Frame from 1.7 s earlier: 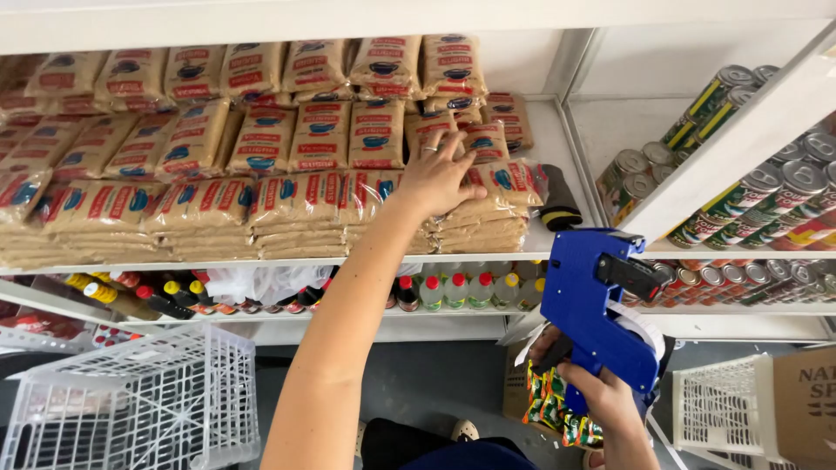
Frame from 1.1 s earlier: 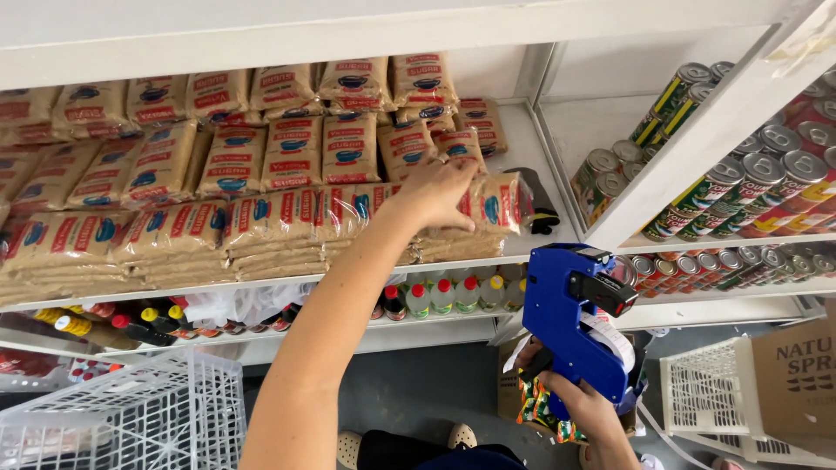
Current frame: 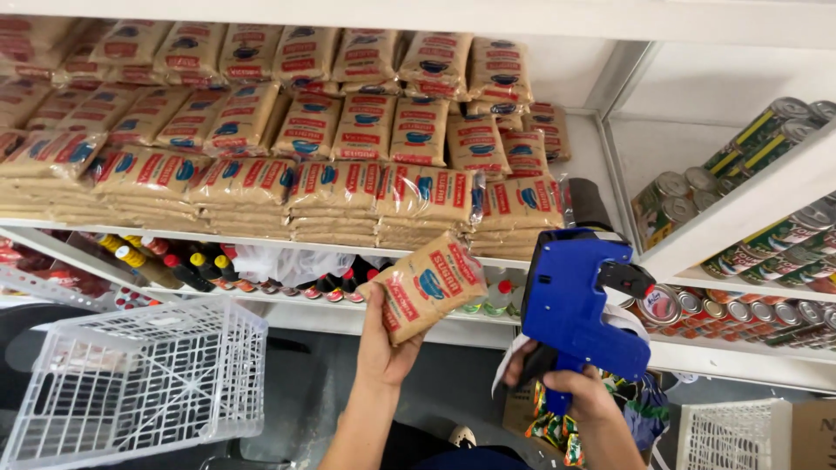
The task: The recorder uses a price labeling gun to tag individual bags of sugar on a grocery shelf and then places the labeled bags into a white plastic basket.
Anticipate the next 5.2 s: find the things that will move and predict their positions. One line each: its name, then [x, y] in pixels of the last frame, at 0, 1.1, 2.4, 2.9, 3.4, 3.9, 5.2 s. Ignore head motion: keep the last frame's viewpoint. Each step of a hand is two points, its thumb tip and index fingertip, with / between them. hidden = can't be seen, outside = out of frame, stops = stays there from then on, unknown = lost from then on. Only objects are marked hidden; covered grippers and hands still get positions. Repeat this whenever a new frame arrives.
blue price labeling gun: [581, 307] [534, 328] [536, 330] [536, 352] [505, 320] [341, 306] [323, 351]
brown sugar bag: [428, 287] [451, 263] [472, 261] [464, 257] [389, 277] [208, 313] [269, 352]
left hand: [372, 287]/[398, 272] [415, 274]/[440, 260] [433, 277]/[457, 258] [413, 265]/[445, 252] [336, 295]/[365, 269] [144, 344]/[184, 308] [264, 357]/[264, 357]
right hand: [551, 382]/[530, 347] [513, 369]/[515, 358] [518, 373]/[519, 359] [521, 391]/[524, 382] [482, 362]/[479, 348] [328, 359]/[322, 351] [312, 386]/[314, 380]

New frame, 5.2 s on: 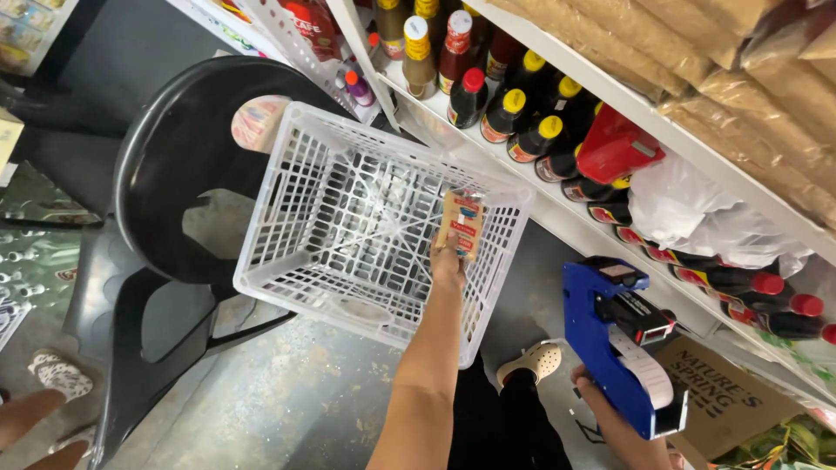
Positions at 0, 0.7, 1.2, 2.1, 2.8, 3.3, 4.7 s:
blue price labeling gun: [620, 342] [605, 352] [749, 452] outside outside outside outside
left hand: [454, 229]/[448, 225] [453, 240]/[440, 235] [535, 304]/[532, 275] outside outside outside unknown
right hand: [584, 382]/[584, 371] [569, 393]/[575, 373] outside outside outside outside outside

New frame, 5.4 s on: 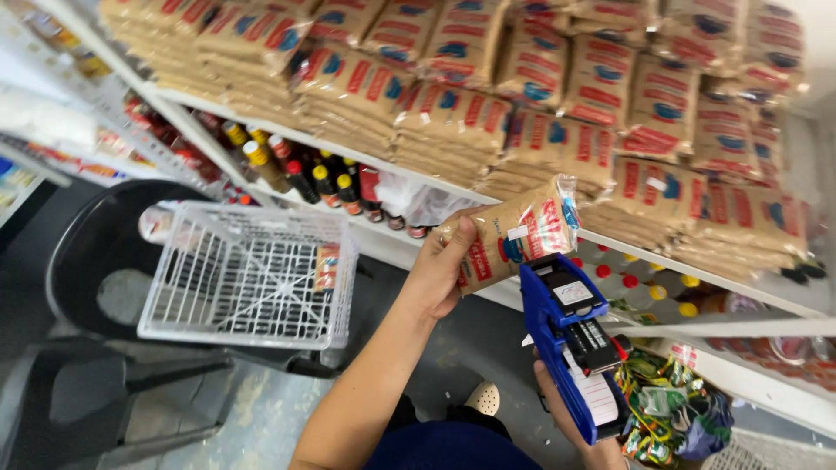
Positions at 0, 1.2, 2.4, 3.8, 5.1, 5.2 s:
blue price labeling gun: [571, 342] [454, 289] [464, 307] [736, 366] [764, 366] [756, 360]
brown sugar bag: [509, 239] [350, 275] [345, 270] [360, 282] stops
left hand: [463, 218]/[493, 214] [328, 283]/[337, 278] [323, 283]/[338, 270] [660, 265]/[652, 239] [622, 183]/[629, 176] [632, 174]/[626, 178]
right hand: [539, 365]/[541, 349] [435, 321]/[434, 312] [449, 340]/[452, 327] [681, 381]/[681, 370] [708, 383]/[704, 377] [702, 380]/[698, 372]

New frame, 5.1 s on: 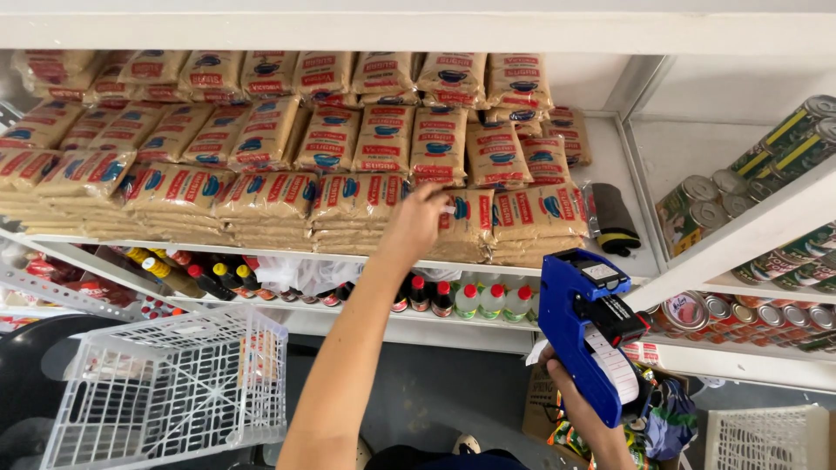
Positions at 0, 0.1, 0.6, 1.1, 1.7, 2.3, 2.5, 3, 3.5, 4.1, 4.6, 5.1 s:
blue price labeling gun: [588, 330] [586, 327] [575, 321] [585, 317] [527, 317] [544, 308] [540, 310] [530, 321] [505, 331] [525, 329] [539, 331] [511, 350]
brown sugar bag: [457, 213] [457, 213] [456, 217] [447, 177] [434, 237] [399, 241] [390, 272] [400, 258] [404, 261] [405, 283] [423, 293] [419, 286]
left hand: [434, 209]/[445, 201] [438, 200]/[440, 203] [473, 258]/[464, 196] [435, 184]/[423, 172] [397, 243]/[419, 230] [359, 250]/[378, 224] [325, 274]/[368, 235] [347, 258]/[370, 229] [356, 274]/[375, 242] [364, 274]/[392, 252] [424, 324]/[398, 256] [401, 295]/[402, 267]
right hand: [551, 361]/[548, 356] [550, 359]/[547, 353] [541, 352]/[539, 344] [549, 350]/[545, 345] [503, 358]/[501, 358] [511, 351]/[507, 343] [509, 352]/[504, 345] [507, 368]/[502, 362] [491, 377]/[489, 368] [502, 371]/[500, 359] [516, 372]/[512, 360] [501, 387]/[504, 369]

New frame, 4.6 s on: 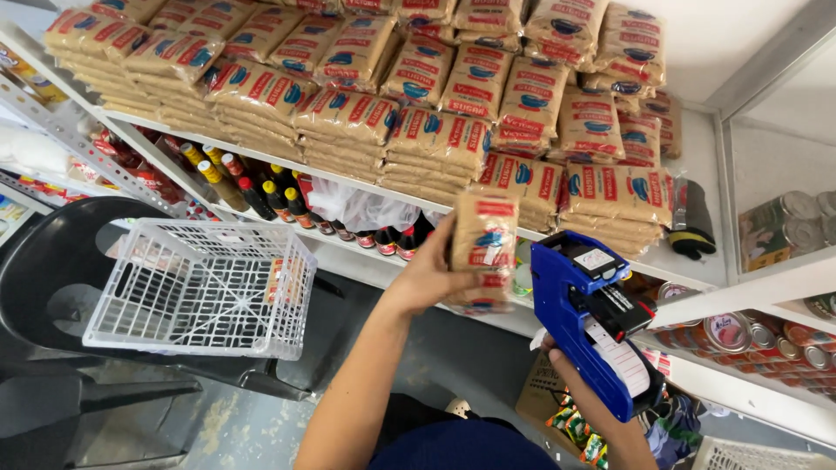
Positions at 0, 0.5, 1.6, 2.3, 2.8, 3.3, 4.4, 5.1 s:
blue price labeling gun: [588, 317] [555, 328] [570, 329] [556, 334] [543, 330] [414, 282] [422, 301] [426, 313]
brown sugar bag: [482, 251] [478, 244] [496, 252] [497, 247] [449, 240] [227, 278] [293, 267] [293, 272]
left hand: [479, 281]/[467, 208] [464, 247]/[466, 220] [489, 250]/[480, 203] [487, 248]/[477, 195] [448, 241]/[437, 193] [257, 282]/[248, 263] [302, 283]/[300, 281] [293, 292]/[277, 296]
right hand: [554, 351]/[552, 339] [536, 361]/[543, 346] [537, 358]/[536, 346] [538, 368]/[540, 352] [521, 361]/[522, 344] [409, 324]/[403, 313] [414, 337]/[416, 324] [418, 350]/[422, 339]

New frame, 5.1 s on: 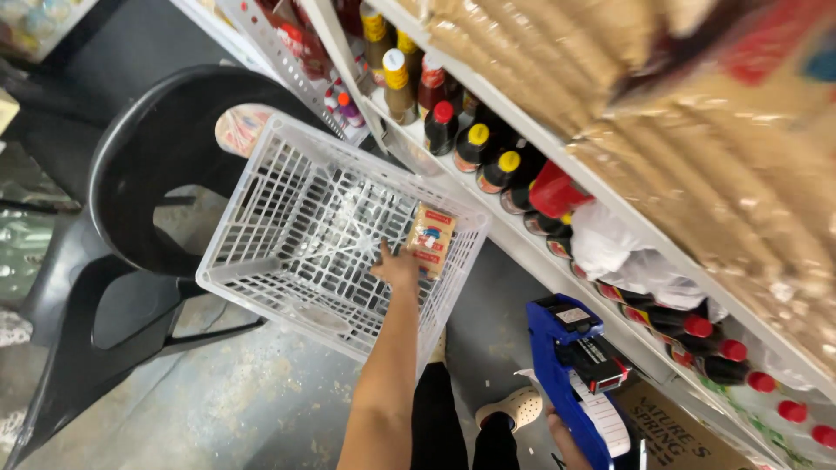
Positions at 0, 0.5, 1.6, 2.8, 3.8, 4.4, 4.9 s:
blue price labeling gun: [577, 372] hidden outside outside outside outside outside
left hand: [402, 248]/[380, 241] [527, 333]/[514, 299] outside outside outside outside outside

